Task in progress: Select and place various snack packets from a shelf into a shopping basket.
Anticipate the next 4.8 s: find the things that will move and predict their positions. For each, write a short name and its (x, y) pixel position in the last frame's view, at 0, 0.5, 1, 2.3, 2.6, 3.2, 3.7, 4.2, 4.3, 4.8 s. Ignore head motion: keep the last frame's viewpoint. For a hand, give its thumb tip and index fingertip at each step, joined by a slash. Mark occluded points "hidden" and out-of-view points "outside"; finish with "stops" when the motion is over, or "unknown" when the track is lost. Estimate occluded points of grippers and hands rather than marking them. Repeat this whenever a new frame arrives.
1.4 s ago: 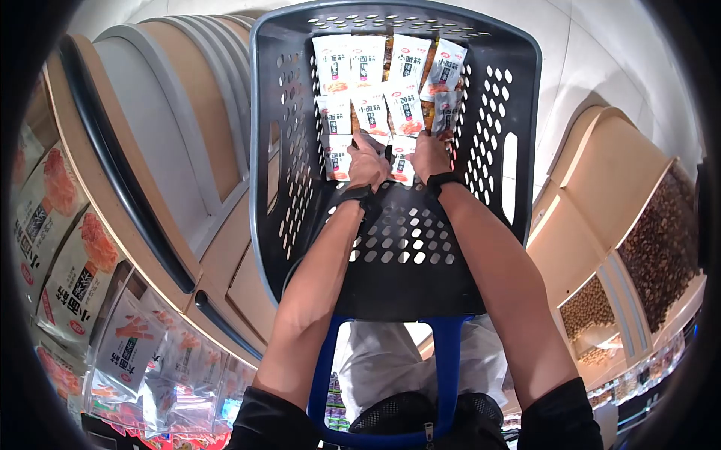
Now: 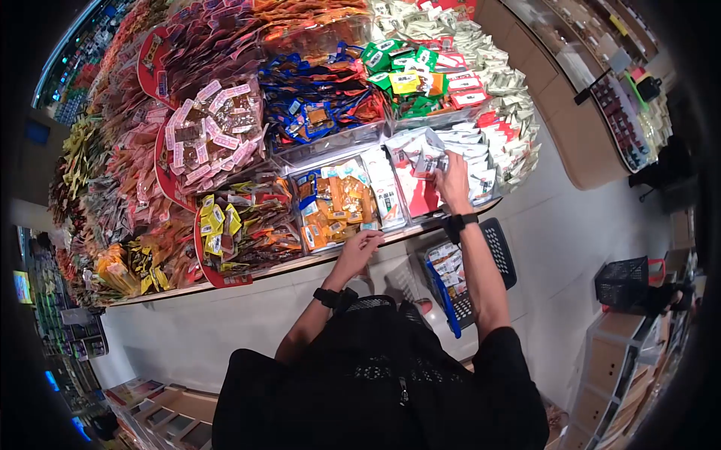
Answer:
white snack packet with red print: (428, 161) (439, 147) (421, 210) (430, 228) (425, 228) (413, 224) (412, 229) (443, 239) (450, 241) (502, 277)
left hand: (378, 238)/(381, 234) (353, 220)/(358, 214) (415, 215)/(415, 201) (420, 227)/(421, 215) (416, 227)/(416, 215) (400, 226)/(417, 219) (397, 228)/(416, 223) (428, 236)/(440, 234) (447, 249)/(454, 238) (493, 289)/(504, 264)
right hand: (439, 170)/(446, 153) (437, 159)/(443, 152) (433, 214)/(434, 201) (441, 234)/(439, 223) (438, 235)/(436, 224) (433, 237)/(435, 225) (432, 239)/(434, 230) (454, 254)/(458, 247) (462, 260)/(465, 253) (499, 286)/(499, 283)

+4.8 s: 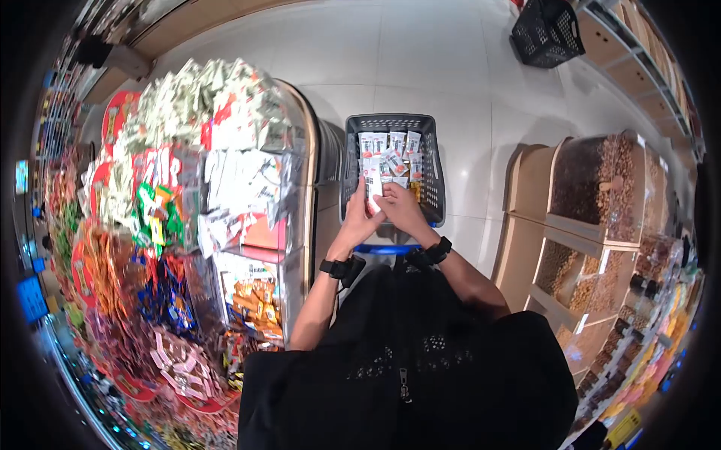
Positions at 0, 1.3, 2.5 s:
white snack packet with red print: (373, 184) (394, 163) hidden
dark shopping basket with blue handle: (393, 174) (393, 174) (390, 234)
left hand: (380, 206)/(360, 175) (390, 173)/(387, 168) (381, 267)/(376, 261)
right hand: (381, 195)/(381, 188) (390, 167)/(399, 165) (389, 270)/(399, 256)

